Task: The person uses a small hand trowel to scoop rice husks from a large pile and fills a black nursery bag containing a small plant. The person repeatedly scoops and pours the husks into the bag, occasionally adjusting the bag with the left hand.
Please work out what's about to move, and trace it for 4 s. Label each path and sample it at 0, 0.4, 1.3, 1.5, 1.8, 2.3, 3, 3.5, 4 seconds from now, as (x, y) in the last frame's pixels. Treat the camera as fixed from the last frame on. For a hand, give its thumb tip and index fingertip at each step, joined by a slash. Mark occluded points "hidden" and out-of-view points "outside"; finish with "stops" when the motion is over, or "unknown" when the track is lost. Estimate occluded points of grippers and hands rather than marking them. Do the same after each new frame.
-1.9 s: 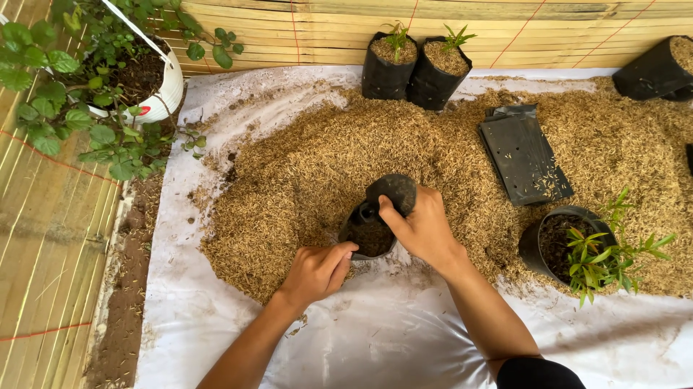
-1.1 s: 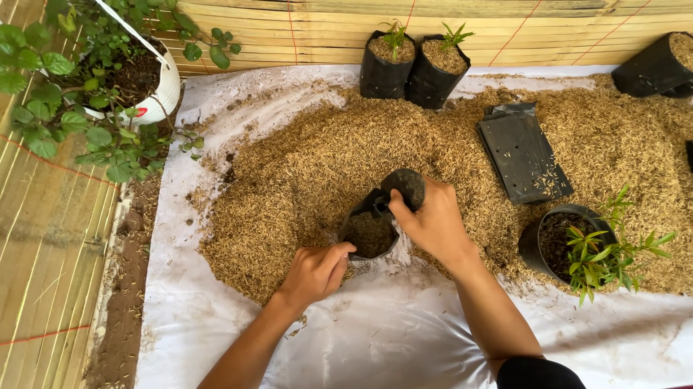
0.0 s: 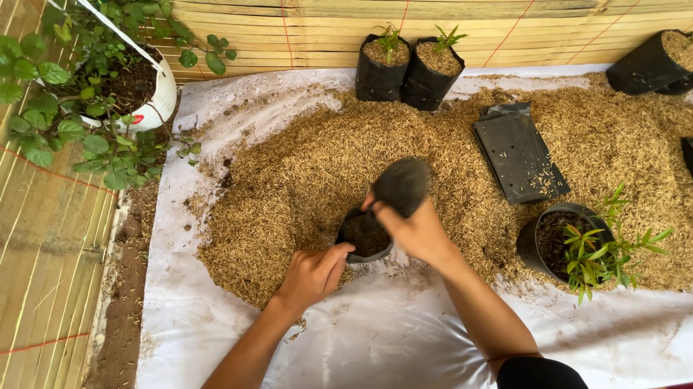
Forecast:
small black hand trowel: (398, 189) (443, 161) (434, 205) (411, 198) (391, 191) (413, 194) (384, 198) (414, 172) (410, 157)
left hand: (341, 254)/(351, 250) (340, 255)/(352, 251) (373, 267)/(384, 250) (386, 275)/(404, 256) (366, 275)/(364, 248) (364, 268)/(359, 242) (356, 269)/(356, 253) (349, 261)/(349, 239) (342, 258)/(351, 249)
right hand: (377, 206)/(371, 206) (437, 193)/(449, 180) (464, 214)/(460, 214) (437, 207)/(433, 209) (411, 204)/(405, 196) (447, 197)/(439, 182) (413, 211)/(408, 209) (440, 181)/(431, 171) (422, 185)/(407, 169)

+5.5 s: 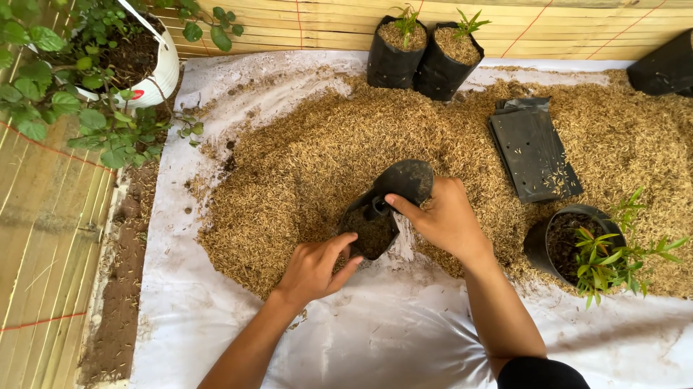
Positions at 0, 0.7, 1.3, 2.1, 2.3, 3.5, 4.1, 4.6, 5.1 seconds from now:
small black hand trowel: (401, 184) (389, 190) (411, 188) (388, 194) (392, 195) (411, 208) (392, 201) (386, 201) (403, 183)
left hand: (356, 257)/(356, 238) (359, 256)/(339, 203) (369, 253)/(362, 212) (357, 248)/(364, 233) (361, 251)/(368, 235) (389, 263)/(396, 255) (361, 256)/(367, 252) (354, 253)/(365, 251) (371, 260)/(337, 219)
right hand: (392, 196)/(390, 196) (381, 199)/(389, 213) (407, 201)/(418, 217) (383, 205)/(397, 222) (382, 205)/(387, 218) (407, 221)/(417, 230) (387, 216)/(401, 236) (382, 212)/(392, 229) (395, 194)/(409, 218)

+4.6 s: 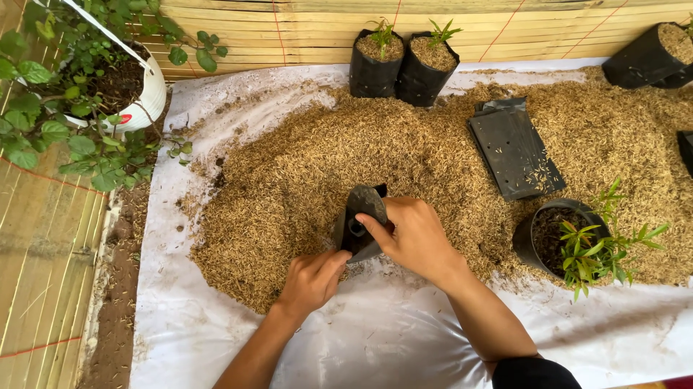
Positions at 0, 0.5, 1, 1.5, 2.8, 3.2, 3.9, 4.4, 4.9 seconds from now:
small black hand trowel: (365, 205) (379, 187) (371, 195) (362, 191) (372, 212) (363, 206) (374, 185) (369, 186) (388, 182)
left hand: (340, 259)/(350, 256) (358, 265)/(322, 227) (337, 260)/(326, 220) (342, 260)/(329, 230) (341, 254)/(349, 252) (340, 254)/(347, 251) (344, 259)/(348, 245) stops
right hand: (361, 216)/(373, 232) (373, 198)/(388, 221) (362, 205)/(377, 224) (351, 200)/(365, 221) (369, 226)/(384, 244) (356, 218)/(368, 237) (365, 194)/(365, 200) (362, 196)/(361, 196) (380, 191)/(386, 198)

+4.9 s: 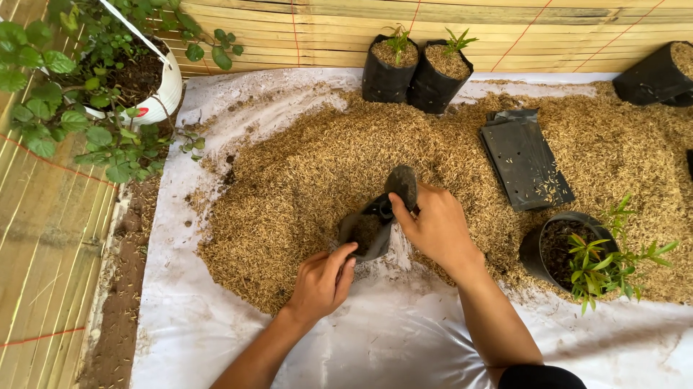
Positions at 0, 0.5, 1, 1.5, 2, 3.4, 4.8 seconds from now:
small black hand trowel: (401, 188) (391, 211) (386, 203) (390, 191) (388, 197) (379, 196) (421, 190)
open black nursery bag, partly filled: (365, 232) (362, 232) (363, 235) (365, 234) (364, 235) (366, 236) (380, 216)
left hand: (352, 262)/(356, 249) (353, 264)/(355, 249) (353, 263)/(356, 249) (352, 262)/(358, 247) (352, 261)/(358, 247) (344, 215)/(345, 219) (391, 252)/(382, 244)
right hand: (392, 196)/(397, 203) (381, 223)/(403, 242) (377, 213)/(376, 221) (377, 199)/(387, 221) (377, 208)/(384, 227) (370, 207)/(386, 231) (413, 201)/(431, 231)

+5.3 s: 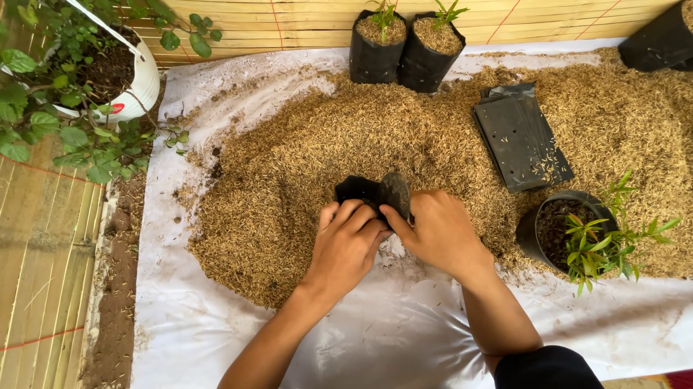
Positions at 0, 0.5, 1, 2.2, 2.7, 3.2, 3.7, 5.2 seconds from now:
small black hand trowel: (394, 196) (393, 191) (359, 206) (376, 184) (383, 184) (371, 182) (395, 176) (381, 201)
open black nursery bag, partly filled: (361, 200) (359, 214) (354, 230) (357, 227) (364, 224) (362, 222) (365, 211) (391, 247)
left hand: (386, 231)/(381, 231) (360, 252)/(357, 231) (352, 252)/(353, 249) (356, 266)/(320, 199) (351, 255)/(330, 195) (351, 248)/(333, 211) (347, 248)/(334, 211) (376, 286)/(377, 220)
right hand: (387, 204)/(402, 227) (388, 207)/(407, 231) (350, 221)/(362, 239) (371, 195)/(381, 214) (374, 195)/(385, 214) (358, 191)/(373, 213) (387, 189)/(402, 211) (415, 203)/(398, 200)

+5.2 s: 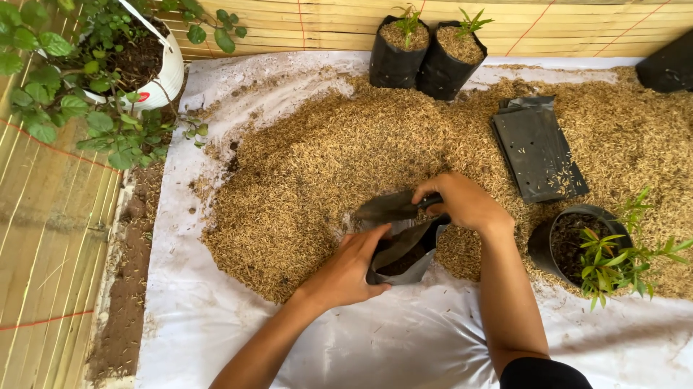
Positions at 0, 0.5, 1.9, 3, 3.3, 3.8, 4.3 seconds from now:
small black hand trowel: (394, 206) (379, 193) (412, 177) (384, 194) (402, 185) (389, 185) (398, 191)
open black nursery bag, partly filled: (403, 253) (396, 245) (367, 211) (356, 228) (363, 220) (367, 220) (363, 215)
left hand: (386, 291)/(390, 225) (383, 285)/(373, 215) (383, 244)/(401, 234) (360, 252)/(366, 249) (381, 257)/(334, 195) (345, 248)/(331, 195) (352, 232)/(362, 231)
right hand: (429, 210)/(412, 206) (395, 200)/(384, 192) (461, 185)/(443, 172) (373, 214)/(366, 206) (391, 204)/(387, 198) (382, 192)/(380, 201) (395, 202)/(394, 213)

